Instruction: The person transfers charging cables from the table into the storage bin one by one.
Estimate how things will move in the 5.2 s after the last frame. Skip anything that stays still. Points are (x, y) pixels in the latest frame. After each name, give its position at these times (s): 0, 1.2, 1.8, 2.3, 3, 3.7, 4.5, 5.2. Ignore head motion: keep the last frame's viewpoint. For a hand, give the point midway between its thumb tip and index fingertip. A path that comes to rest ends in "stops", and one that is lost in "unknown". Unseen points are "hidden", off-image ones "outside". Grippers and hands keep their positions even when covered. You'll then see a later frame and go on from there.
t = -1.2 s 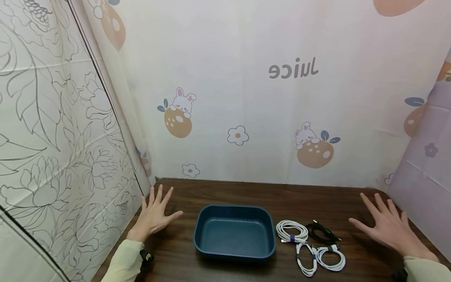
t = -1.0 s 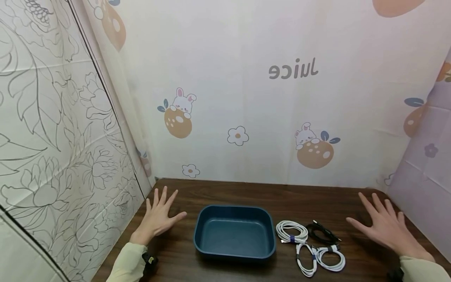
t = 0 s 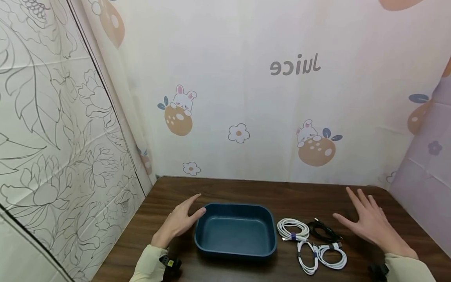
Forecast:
left hand: (209, 203) (205, 203) (204, 207) (203, 207) (207, 214) stops
right hand: (351, 201) (344, 205) (345, 207) (346, 206) (347, 207) (344, 212) (335, 223) (335, 229)

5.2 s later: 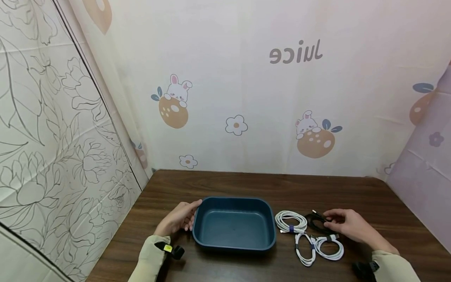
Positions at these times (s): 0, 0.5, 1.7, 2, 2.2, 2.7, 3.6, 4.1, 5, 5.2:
coiled black charging cable: (320, 223) (320, 224) (320, 222) (320, 219) (318, 215) (315, 203) (294, 189) (283, 187) (266, 191) (262, 191)
right hand: (332, 222) (334, 223) (335, 220) (334, 217) (333, 214) (329, 202) (308, 187) (297, 185) (279, 189) (275, 189)

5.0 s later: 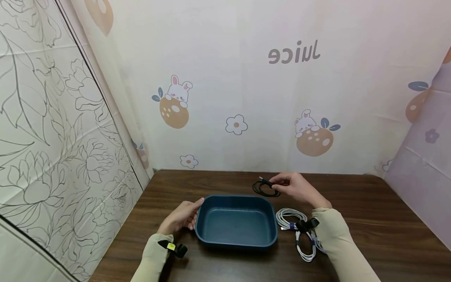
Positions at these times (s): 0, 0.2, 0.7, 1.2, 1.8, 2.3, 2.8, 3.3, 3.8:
coiled black charging cable: (266, 189) (262, 189) (253, 191) (245, 194) (236, 198) (230, 204) (224, 211) (224, 221) (221, 224)
right hand: (279, 186) (275, 187) (265, 189) (257, 192) (247, 194) (239, 198) (234, 204) (232, 211) (229, 215)

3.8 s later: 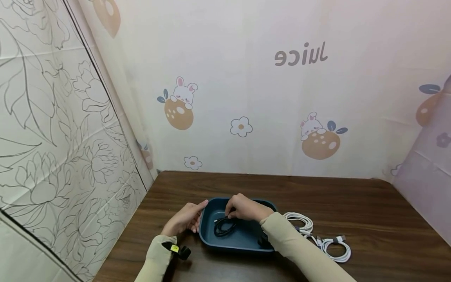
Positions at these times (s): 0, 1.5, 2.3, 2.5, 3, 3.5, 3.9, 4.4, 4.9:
right hand: (233, 218) (236, 203) (267, 179) (279, 180) (302, 184) (313, 186) (317, 191) (317, 201) (313, 207)

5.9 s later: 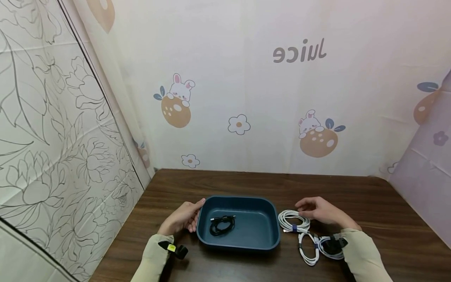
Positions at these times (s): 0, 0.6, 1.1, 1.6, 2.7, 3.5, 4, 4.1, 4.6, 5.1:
thick coiled white cable with blue strap: (294, 221) (294, 221) (294, 221) (294, 221) (295, 216) (299, 210) (295, 203) (294, 202) (283, 199) (266, 197)
right hand: (306, 212) (306, 216) (306, 216) (306, 216) (309, 211) (313, 204) (310, 197) (308, 196) (296, 192) (280, 189)

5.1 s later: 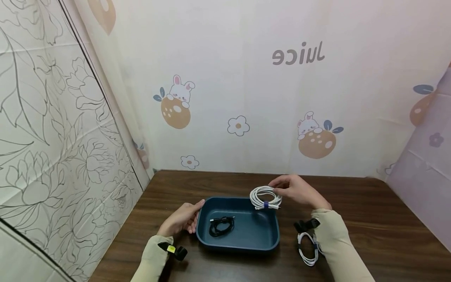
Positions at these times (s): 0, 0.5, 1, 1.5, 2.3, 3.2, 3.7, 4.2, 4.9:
thick coiled white cable with blue strap: (265, 197) (255, 199) (248, 200) (241, 204) (235, 214) (227, 225) (227, 230) stops
right hand: (279, 190) (268, 191) (260, 192) (253, 195) (246, 203) (238, 214) (237, 220) stops

